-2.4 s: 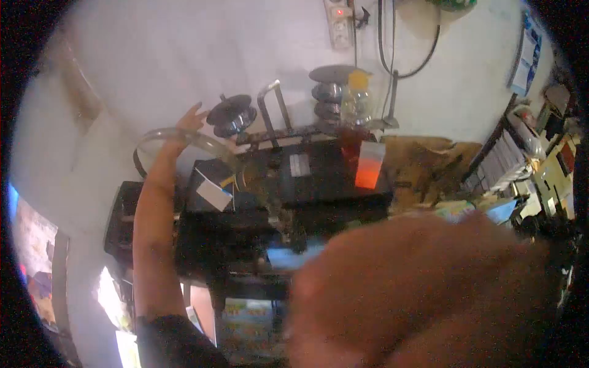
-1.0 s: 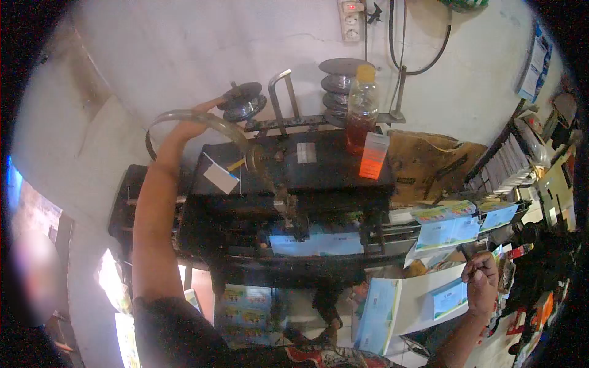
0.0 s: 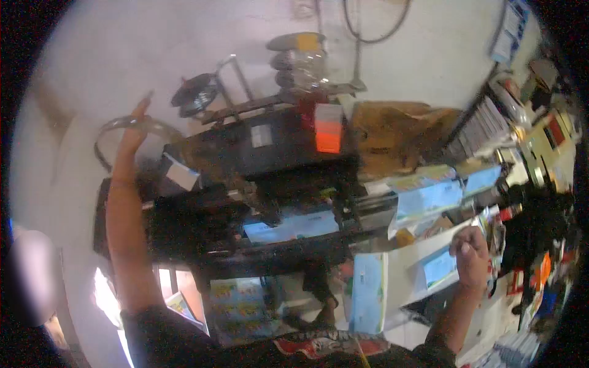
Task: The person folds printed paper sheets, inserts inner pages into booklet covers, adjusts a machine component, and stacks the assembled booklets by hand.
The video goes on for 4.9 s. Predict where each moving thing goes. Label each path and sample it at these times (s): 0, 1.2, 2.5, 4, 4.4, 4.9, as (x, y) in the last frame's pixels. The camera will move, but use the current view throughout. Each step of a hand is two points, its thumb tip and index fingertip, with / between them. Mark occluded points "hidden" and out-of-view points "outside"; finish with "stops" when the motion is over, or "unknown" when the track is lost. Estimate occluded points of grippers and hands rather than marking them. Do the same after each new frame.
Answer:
thick stack of blue booklets: (368, 293) (368, 295) (390, 295) (383, 290) stops
left hand: (145, 116)/(148, 91) (369, 304)/(354, 303) (365, 296)/(360, 291) (343, 313)/(328, 307) (338, 308)/(326, 302) (351, 300)/(337, 295)
right hand: (466, 247)/(462, 238) (378, 299)/(378, 291) (403, 298)/(398, 291) (413, 317)/(411, 305) (419, 315)/(417, 306) (455, 301)/(450, 300)

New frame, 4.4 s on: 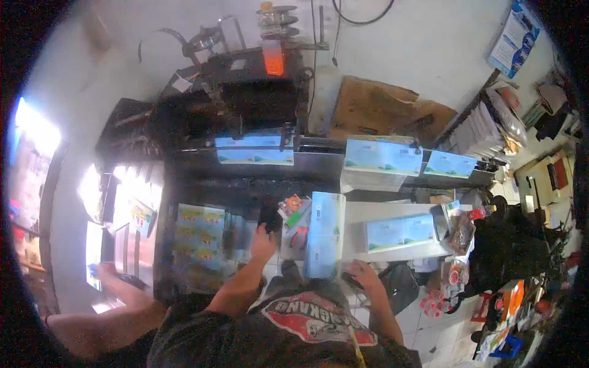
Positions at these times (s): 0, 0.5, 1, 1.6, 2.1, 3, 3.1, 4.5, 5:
left hand: (273, 234)/(264, 225) (284, 223)/(272, 214) (271, 268)/(259, 261) (333, 324)/(332, 327) (341, 309)/(340, 314) (323, 281)/(321, 279) (323, 280)/(321, 278) (344, 279)/(339, 276) (329, 294)/(325, 292)
right hand: (351, 269)/(354, 263) (397, 271)/(394, 271) (415, 265)/(412, 258) (432, 235)/(428, 217) (420, 231)/(413, 216) (424, 247)/(430, 231) (429, 246)/(436, 234) (430, 253)/(431, 248) (435, 243)/(435, 240)

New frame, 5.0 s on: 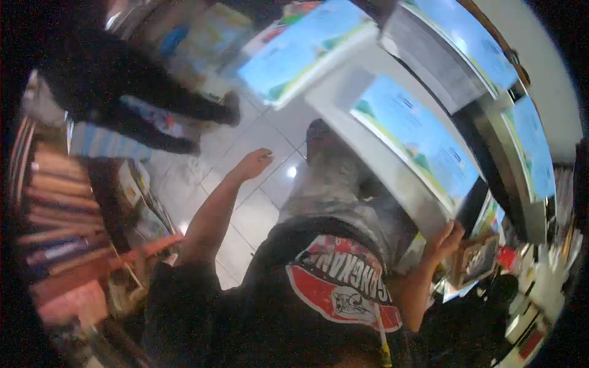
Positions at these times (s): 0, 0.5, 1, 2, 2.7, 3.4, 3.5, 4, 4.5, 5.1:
folded blue booklet: (416, 143) (416, 143) (416, 143) (416, 143) (416, 143) (416, 143) (430, 143) hidden (461, 34) (461, 34)
left hand: (268, 161)/(266, 158) (235, 238)/(236, 236) (231, 224)/(230, 222) (380, 99)/(374, 82) (388, 77)/(385, 75) (373, 70)/(376, 73) (373, 69)/(377, 73) (375, 70)/(376, 72) (376, 72)/(377, 72) (392, 21)/(385, 18)
right hand: (452, 222)/(451, 221) (452, 216)/(455, 217) (454, 217)/(460, 218) (444, 193)/(466, 177) (418, 187)/(439, 148) (419, 181)/(442, 149) (426, 181)/(443, 151) unknown

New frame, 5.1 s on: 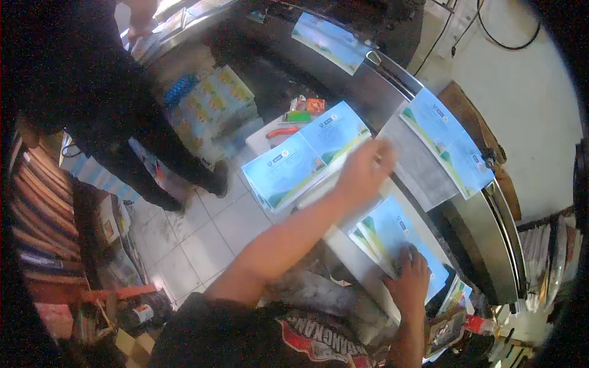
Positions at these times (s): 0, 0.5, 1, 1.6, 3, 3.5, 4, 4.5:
folded blue booklet: (329, 41) (330, 44) (274, 58) (329, 238) (334, 237) (415, 266) (473, 257) (505, 231)
folded blue booklet: (400, 247) (400, 247) (400, 247) (402, 256) (501, 235) (443, 141) stops
left hand: (389, 151)/(383, 144) (322, 42)/(321, 47) (253, 53)/(255, 54) (307, 256)/(314, 238) (320, 261)/(322, 248) (408, 332)/(425, 294) (378, 258)/(380, 237) (363, 211)/(361, 200)
right hand: (386, 281)/(407, 250) (384, 276)/(405, 246) (384, 279)/(406, 248) (384, 290)/(403, 265) (496, 261)/(502, 248) (389, 350)/(416, 300) (502, 291)/(509, 284) (506, 263)/(511, 249)

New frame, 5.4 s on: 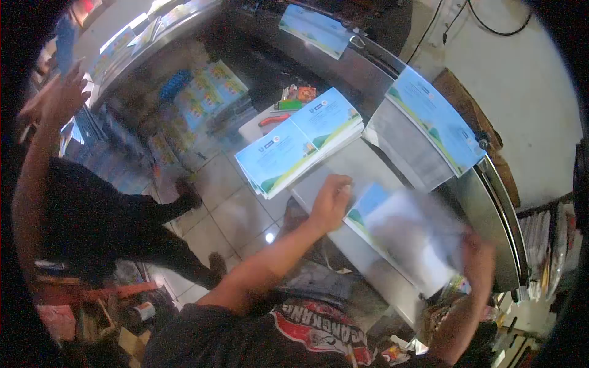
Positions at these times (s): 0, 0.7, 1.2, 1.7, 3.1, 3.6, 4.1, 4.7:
folded blue booklet: (419, 239) (313, 29) (313, 29) (313, 29) (313, 29) (313, 29) (313, 29) hidden
folded blue booklet: hidden (391, 233) (394, 230) (505, 208) (434, 120) stops
folded blue booklet: hidden hidden hidden (395, 235) (502, 213) (292, 21) stops
folded blue booklet: hidden hidden hidden hidden (394, 233) (394, 233) (390, 231) (532, 184)
right hand: (462, 245)/(463, 235) (426, 251)/(441, 232) (413, 258)/(414, 244) (509, 233)/(512, 217) (504, 235)/(507, 222) (385, 259)/(403, 230) (382, 264)/(397, 236) (523, 228)/(529, 213)

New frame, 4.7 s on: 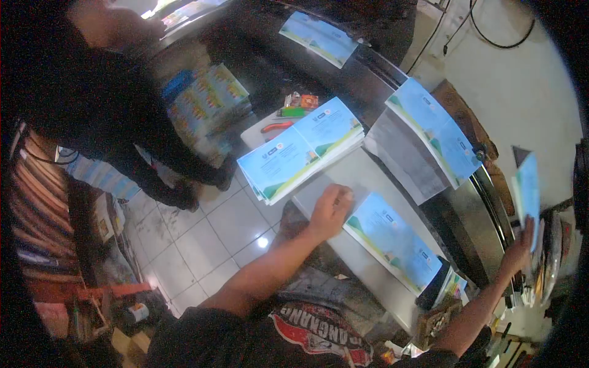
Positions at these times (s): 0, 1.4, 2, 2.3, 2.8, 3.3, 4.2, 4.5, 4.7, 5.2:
folded blue booklet: (526, 195) (325, 44) (325, 44) (325, 44) (325, 44) (325, 44) hidden hidden hidden hidden
folded blue booklet: (393, 242) (494, 219) (320, 39) stops
folded blue booklet: hidden (393, 242) (395, 239) (452, 219) (492, 221) (434, 133) stops
folded blue booklet: hidden hidden hidden (392, 241) (392, 241) (392, 241) (491, 217) stops
folded blue booklet: hidden hidden hidden hidden hidden hidden (390, 241) (390, 241) (390, 241) (486, 205)
right hand: (517, 236)/(524, 222) (492, 241)/(497, 226) (392, 268)/(399, 244) (489, 240)/(491, 225) (479, 245)/(486, 233) (385, 270)/(399, 242) (488, 239)/(494, 224) (419, 249)/(436, 227) (381, 266)/(396, 237) (506, 232)/(510, 217)

